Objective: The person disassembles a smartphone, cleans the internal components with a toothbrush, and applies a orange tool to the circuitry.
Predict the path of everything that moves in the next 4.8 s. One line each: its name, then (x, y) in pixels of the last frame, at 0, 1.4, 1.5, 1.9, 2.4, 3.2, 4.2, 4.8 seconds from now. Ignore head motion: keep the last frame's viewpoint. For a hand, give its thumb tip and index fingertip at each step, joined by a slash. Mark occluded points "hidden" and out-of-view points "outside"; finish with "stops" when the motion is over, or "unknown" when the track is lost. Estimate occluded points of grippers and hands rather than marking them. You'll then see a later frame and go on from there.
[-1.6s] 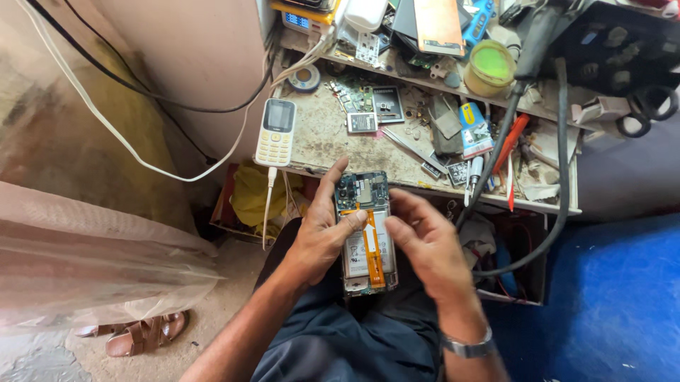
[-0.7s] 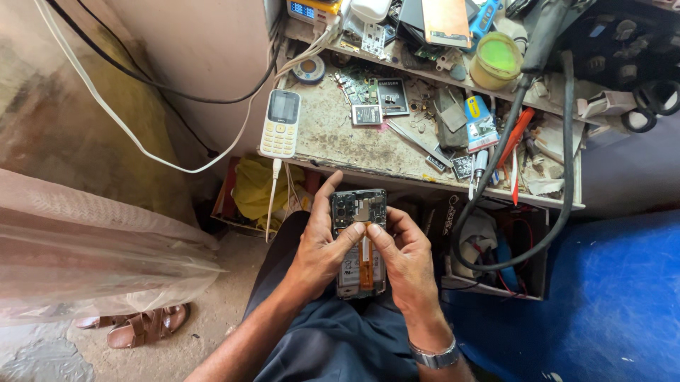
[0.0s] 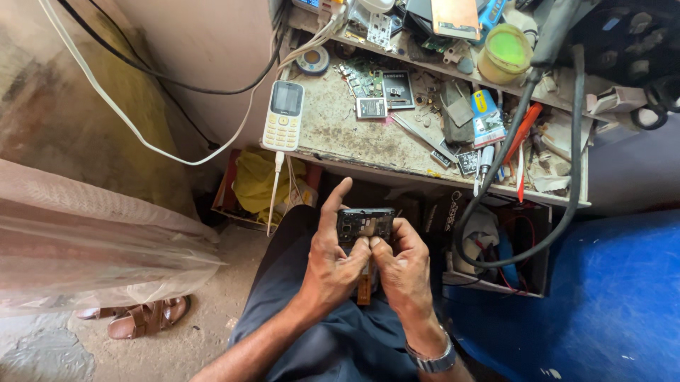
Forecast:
opened smartphone with orange flex cable: (364, 246) (369, 250) (369, 252) (369, 251) (359, 251) (362, 264) (356, 252) (352, 256)
left hand: (364, 242)/(342, 180) (365, 257)/(361, 243) (367, 255)/(359, 245) (365, 255)/(359, 246) (362, 246)/(358, 233) (350, 247)/(349, 224) (330, 261)/(323, 242) (325, 268)/(319, 246)
right hand: (372, 238)/(370, 231) (374, 257)/(376, 244) (373, 257)/(377, 244) (373, 260)/(377, 247) (370, 252)/(369, 235) (371, 261)/(361, 236) (409, 255)/(406, 230) (403, 254)/(404, 232)

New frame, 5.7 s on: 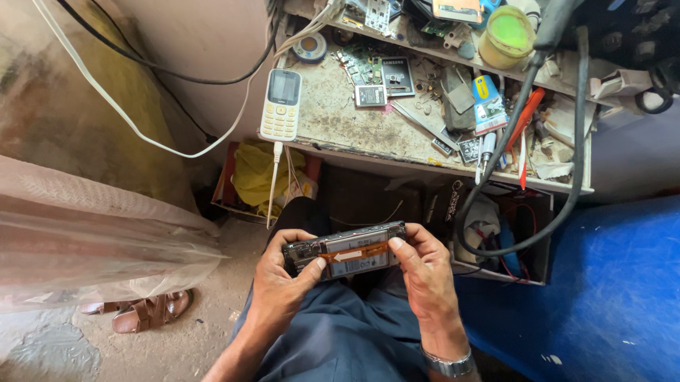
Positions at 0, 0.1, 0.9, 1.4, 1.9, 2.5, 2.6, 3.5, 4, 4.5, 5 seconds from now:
opened smartphone with orange flex cable: (345, 251) (344, 250) (341, 267) (357, 276) (367, 266) (365, 276) (365, 278) (367, 277) (365, 271) (360, 274) (356, 284)
left hand: (321, 260)/(313, 241) (321, 259)/(311, 239) (322, 276)/(324, 257) (358, 261)/(358, 253) (360, 267)/(358, 263) (359, 278)/(360, 266) (359, 279)/(359, 269) (360, 271)/(360, 259) (362, 274)/(358, 265) (364, 265)/(365, 242) (361, 277)/(362, 258)
right hand: (394, 243)/(389, 232) (392, 240)/(387, 230) (378, 252)/(372, 239) (371, 263)/(365, 244) (372, 269)/(371, 257) (371, 279)/(376, 268) (370, 282)/(375, 270) (377, 270)/(377, 250) (371, 280)/(369, 258) (382, 250)/(379, 233) (374, 248)/(369, 231)

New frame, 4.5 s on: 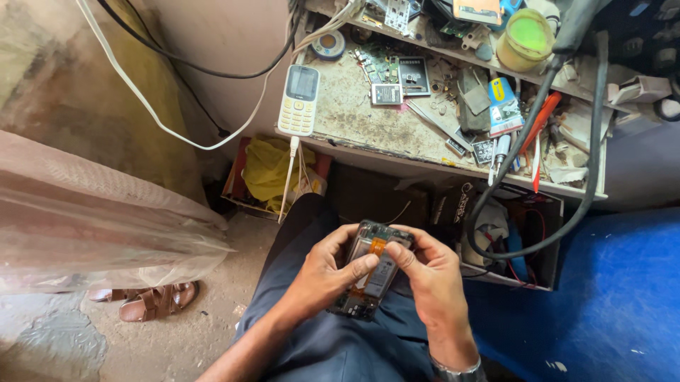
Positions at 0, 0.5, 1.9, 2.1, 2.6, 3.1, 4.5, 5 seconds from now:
opened smartphone with orange flex cable: (369, 270) (364, 280) (369, 245) (368, 247) (362, 250) (362, 249) (358, 250) (357, 253)
left hand: (374, 261)/(374, 238) (370, 273)/(370, 254) (342, 245)/(338, 234) (340, 245)/(335, 234) (337, 251)/(325, 218) (336, 253)/(316, 202) (334, 253)/(305, 194) (330, 253)/(305, 199)
right hand: (392, 247)/(389, 229) (383, 244)/(378, 228) (414, 234)/(406, 228) (410, 239)/(405, 233) (407, 244)/(401, 236) (406, 248)/(401, 238) (404, 250)/(397, 242) (405, 253)/(394, 244)

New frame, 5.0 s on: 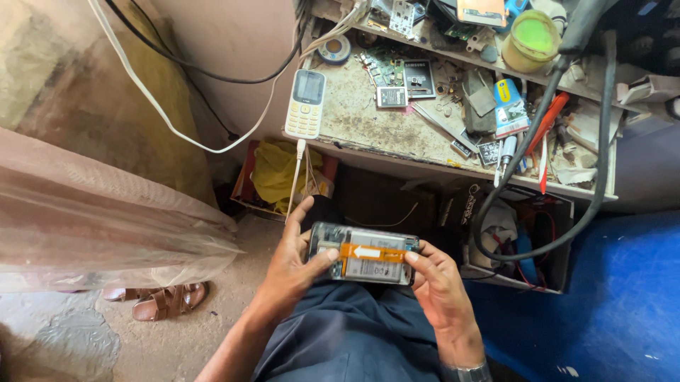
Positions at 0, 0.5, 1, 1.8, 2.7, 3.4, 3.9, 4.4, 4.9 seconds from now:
opened smartphone with orange flex cable: (363, 255) (336, 233) (325, 262) (306, 256) (304, 276) (316, 280) (317, 280) (318, 277) hidden
phone display panel with copper back: (481, 11) (481, 11) (481, 11) outside (495, 168) (431, 260) (431, 271) stops
left hand: (336, 254)/(313, 200) (345, 248)/(340, 223) (333, 261)/(328, 216) (290, 246)/(328, 215) (283, 252)/(335, 222) (295, 254)/(346, 233) (299, 253)/(347, 234) (302, 252)/(347, 233) unknown
right hand: (411, 255)/(400, 246) (387, 265)/(389, 247) (533, 3)/outside outside (499, 173)/(492, 164) (467, 229)/(410, 209) (464, 239)/(410, 221) (459, 240)/(410, 223) (457, 240)/(411, 228)

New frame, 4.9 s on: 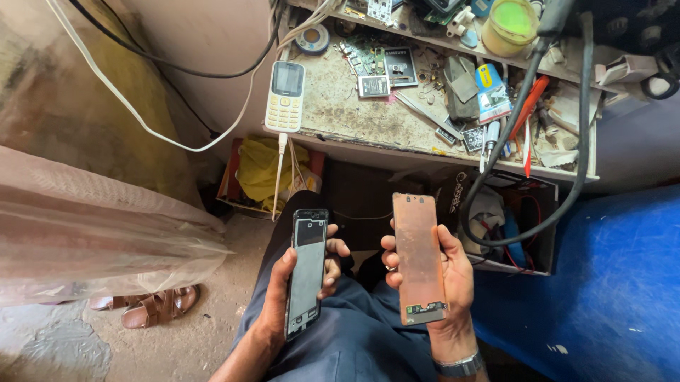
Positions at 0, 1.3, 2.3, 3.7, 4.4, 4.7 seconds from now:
opened smartphone with orange flex cable: hidden (305, 274) (331, 226) (337, 229) (348, 245) (338, 243)
phone display panel with copper back: (420, 258) (425, 267) (371, 229) (360, 234) (350, 247) (339, 244)
right hand: (442, 228)/(396, 219) (449, 234)/(405, 234) (385, 231)/(382, 209) (373, 232)/(370, 206) (353, 244)/(379, 221) (334, 285)/(366, 235)

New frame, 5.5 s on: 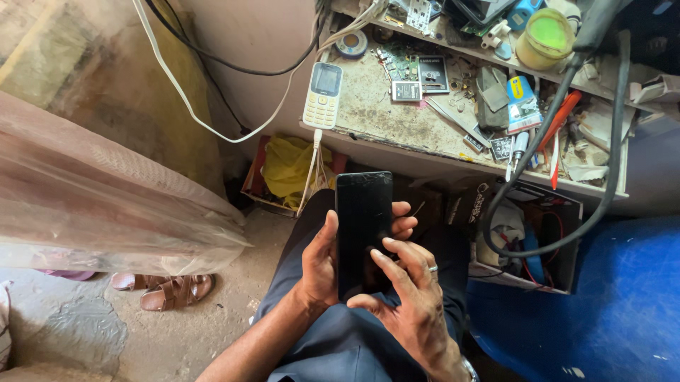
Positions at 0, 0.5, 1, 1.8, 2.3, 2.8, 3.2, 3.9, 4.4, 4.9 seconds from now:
opened smartphone with orange flex cable: (363, 235) (382, 214) (362, 211) (368, 214) (368, 218) (256, 240) (230, 291) (182, 365) (235, 351) (349, 297)
left hand: (325, 210)/(399, 207) (378, 213)/(355, 173) (363, 212)/(388, 187) (371, 225)/(394, 194) (372, 229)/(394, 197) (256, 249)/(278, 202) (229, 306)/(254, 243) (229, 340)/(252, 276) (266, 359)/(292, 298) (345, 315)/(384, 276)
right hand: (348, 301)/(376, 250) (375, 271)/(381, 244) (409, 263)/(394, 243) (398, 264)/(389, 253) (395, 264)/(388, 256) (380, 241)/(373, 236) (374, 216)/(373, 212) (366, 258)/(368, 256) (381, 240)/(381, 233) (374, 304)/(370, 287)

